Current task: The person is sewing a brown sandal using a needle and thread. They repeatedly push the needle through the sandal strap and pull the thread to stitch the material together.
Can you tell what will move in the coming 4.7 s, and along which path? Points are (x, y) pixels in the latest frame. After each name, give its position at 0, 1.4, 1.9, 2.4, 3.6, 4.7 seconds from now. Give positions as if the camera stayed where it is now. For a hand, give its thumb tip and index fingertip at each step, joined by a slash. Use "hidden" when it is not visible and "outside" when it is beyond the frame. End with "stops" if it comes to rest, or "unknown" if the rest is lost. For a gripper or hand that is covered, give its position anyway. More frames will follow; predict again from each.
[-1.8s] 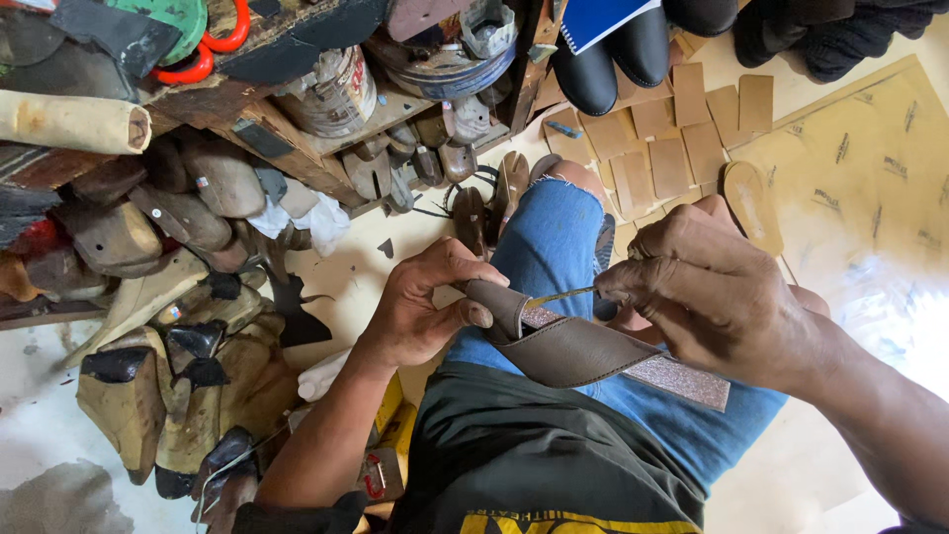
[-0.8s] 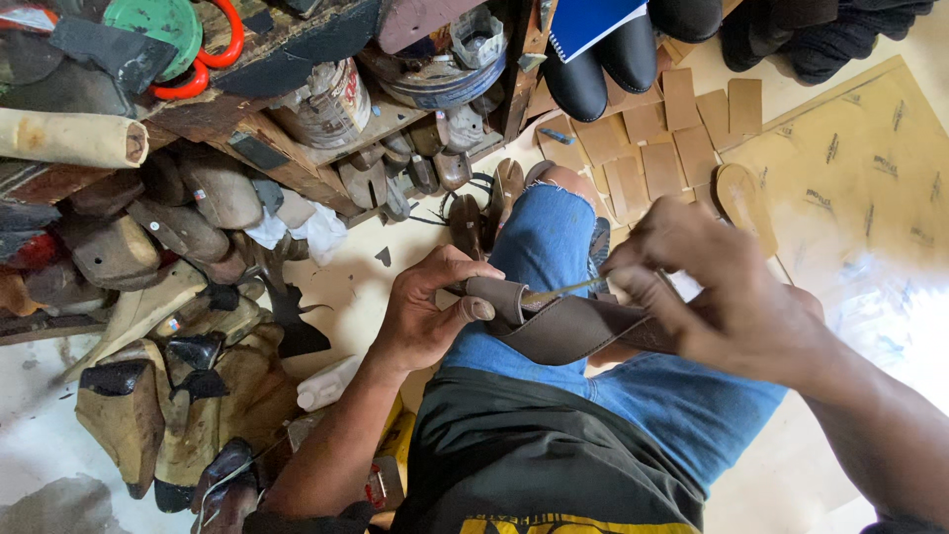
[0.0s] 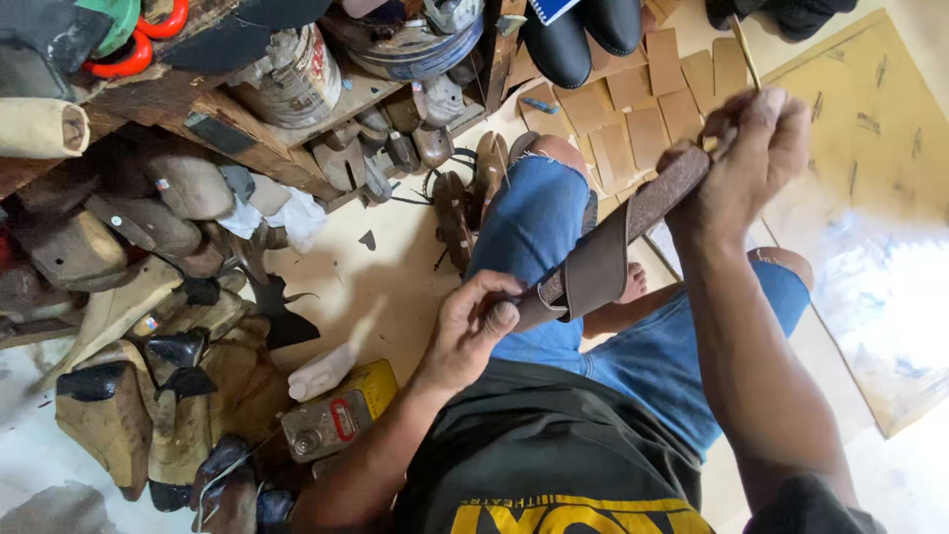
brown cross-strap sandal: (601, 260) (650, 281) (644, 280) (631, 276) (605, 388) (579, 352)
thin glue applicator stick: (725, 142) hidden (787, 62) (826, 108) (608, 349) hidden
left hand: (513, 310)/(519, 291) (583, 378)/(571, 290) (574, 359)/(562, 289) (524, 321)/(551, 276) (513, 339)/(533, 323) (483, 325)/(503, 303)
right hand: (767, 92)/(748, 118) (815, 83)/(778, 107) (804, 78)/(774, 105) (846, 148)/(825, 161) (661, 355)/(648, 334) (819, 212)/(817, 243)

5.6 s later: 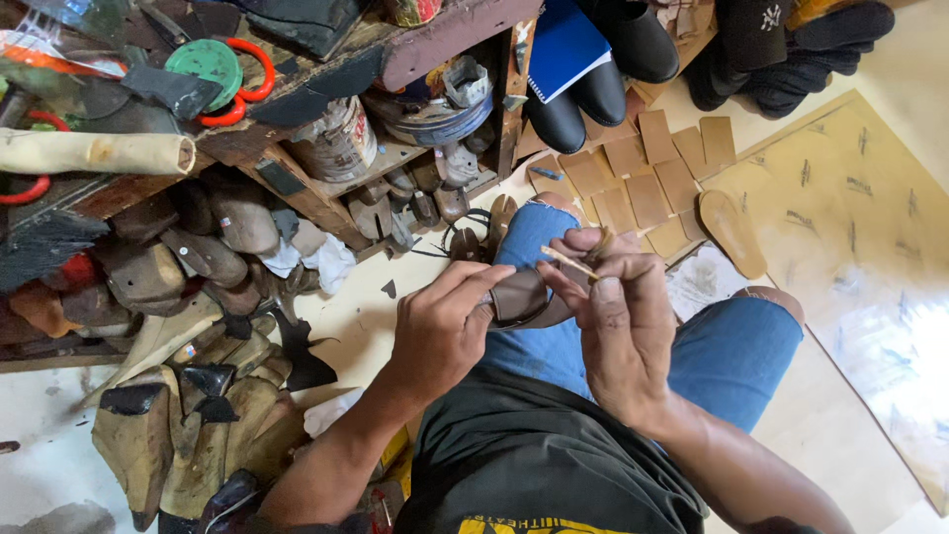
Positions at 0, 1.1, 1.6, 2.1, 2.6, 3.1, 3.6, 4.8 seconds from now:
brown cross-strap sandal: (531, 300) (553, 237) (516, 188) (429, 270) (488, 262) (486, 248) (479, 237) (479, 237)
thin glue applicator stick: (572, 263) (697, 260) (705, 278) (810, 294) (789, 285) (770, 271) (752, 257) (757, 249)
left hand: (474, 295)/(510, 268) (506, 281)/(498, 262) (535, 268)/(507, 216) (425, 316)/(425, 295) (489, 295)/(482, 281) (479, 277)/(476, 272) (463, 279)/(456, 280) (552, 248)/(555, 223)
right hand: (609, 285)/(600, 284) (677, 296)/(697, 241) (709, 283)/(745, 249) (768, 303)/(795, 292) (751, 295)/(781, 284) (724, 282)/(750, 272) (744, 278)/(746, 269) (753, 277)/(748, 265)

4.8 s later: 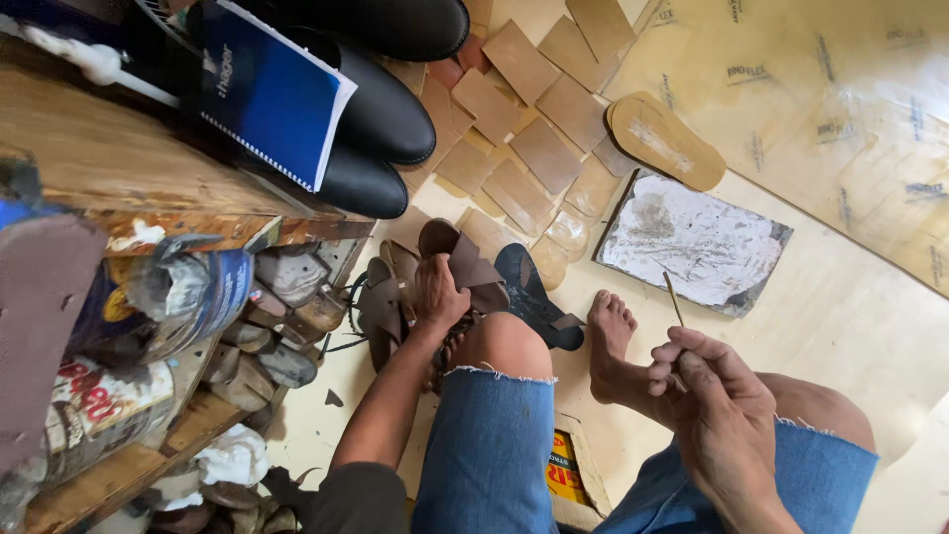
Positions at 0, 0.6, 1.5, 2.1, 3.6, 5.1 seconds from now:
brown cross-strap sandal: (464, 267) (462, 253) outside outside outside outside
thin glue applicator stick: (675, 303) (682, 291) outside outside outside hidden
left hand: (461, 289)/(449, 261) (462, 287)/(464, 266) outside outside outside outside
right hand: (682, 358)/(671, 335) (652, 347)/(664, 304) outside outside outside outside

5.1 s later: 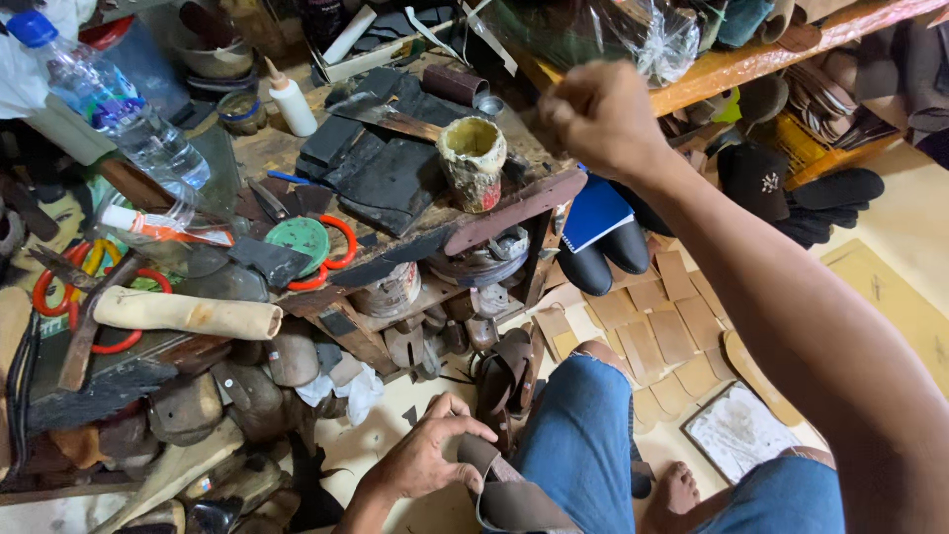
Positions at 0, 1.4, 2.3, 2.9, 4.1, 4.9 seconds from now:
brown cross-strap sandal: (512, 497) (541, 494) (548, 494) (548, 496) (550, 507) (547, 509)
thin glue applicator stick: hidden (559, 461) (568, 462) (580, 463) (555, 477) (553, 473)
left hand: (486, 487)/(494, 442) (519, 450)/(527, 425) (523, 489)/(533, 420) (523, 503)/(530, 426) (537, 478)/(534, 446) (540, 478)/(534, 448)
right hand: (547, 129)/(541, 138) (588, 472)/(586, 468) (598, 476)/(595, 478) (603, 478)/(609, 476) (584, 498)/(578, 494) (572, 494)/(563, 491)

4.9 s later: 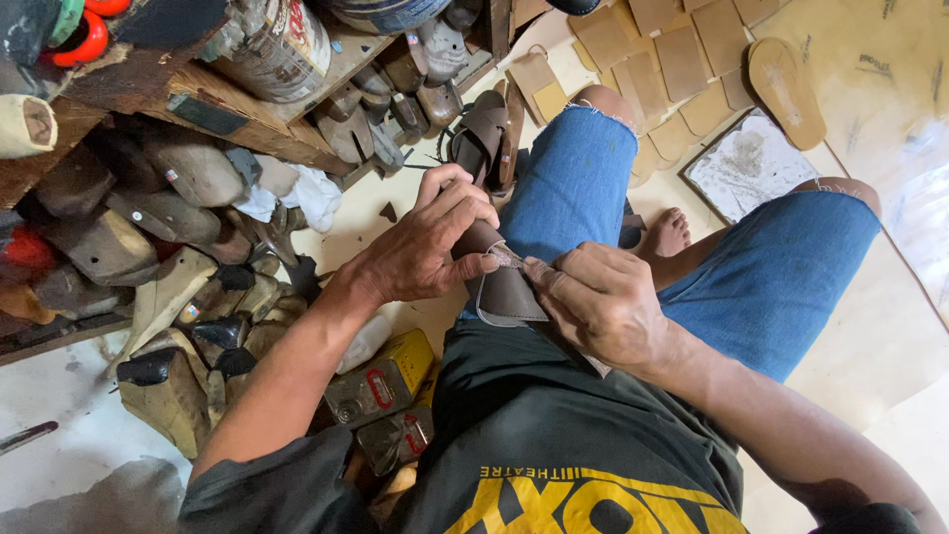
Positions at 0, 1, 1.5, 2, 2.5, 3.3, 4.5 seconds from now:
thin glue applicator stick: (515, 257) (527, 252) (541, 249) (537, 252) (539, 257) (544, 265) (621, 202)
left hand: (503, 263)/(497, 230) (516, 267)/(511, 221) (518, 271)/(513, 223) (514, 274)/(511, 225) (502, 266)/(508, 230) (494, 238)/(499, 225) (498, 238)/(497, 198)
right hand: (539, 276)/(529, 274) (559, 279)/(549, 275) (572, 272)/(561, 264) (572, 273)/(562, 264) (567, 266)/(563, 259) (584, 261)/(579, 258) (644, 215)/(637, 219)

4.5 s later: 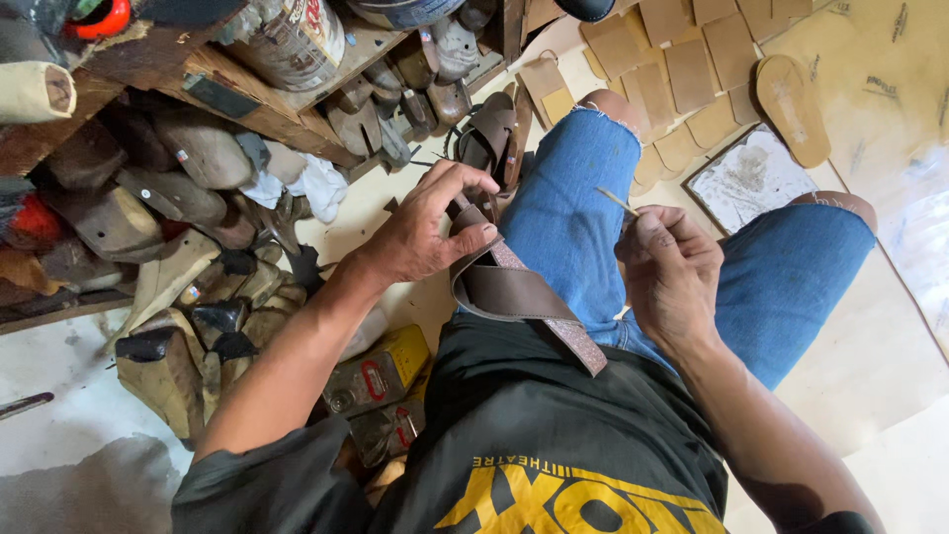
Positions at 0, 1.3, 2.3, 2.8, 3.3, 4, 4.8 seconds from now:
brown cross-strap sandal: (519, 289) (518, 293) (508, 290) (514, 290) (523, 287) (514, 260) (617, 201)
thin glue applicator stick: (618, 202) (520, 256) (518, 251) (525, 251) (539, 246) (691, 224) (905, 69)
left hand: (495, 230)/(497, 192) (484, 249)/(490, 221) (494, 253)/(495, 215) (494, 230)/(504, 219) (495, 224)/(504, 212) (436, 181)/(445, 184) (497, 204)/(511, 215)
right hand: (640, 216)/(633, 219) (557, 267)/(549, 269) (534, 266)/(535, 263) (544, 264)/(541, 265) (569, 261)/(568, 260) (712, 247)/(702, 242) (883, 137)/(866, 139)

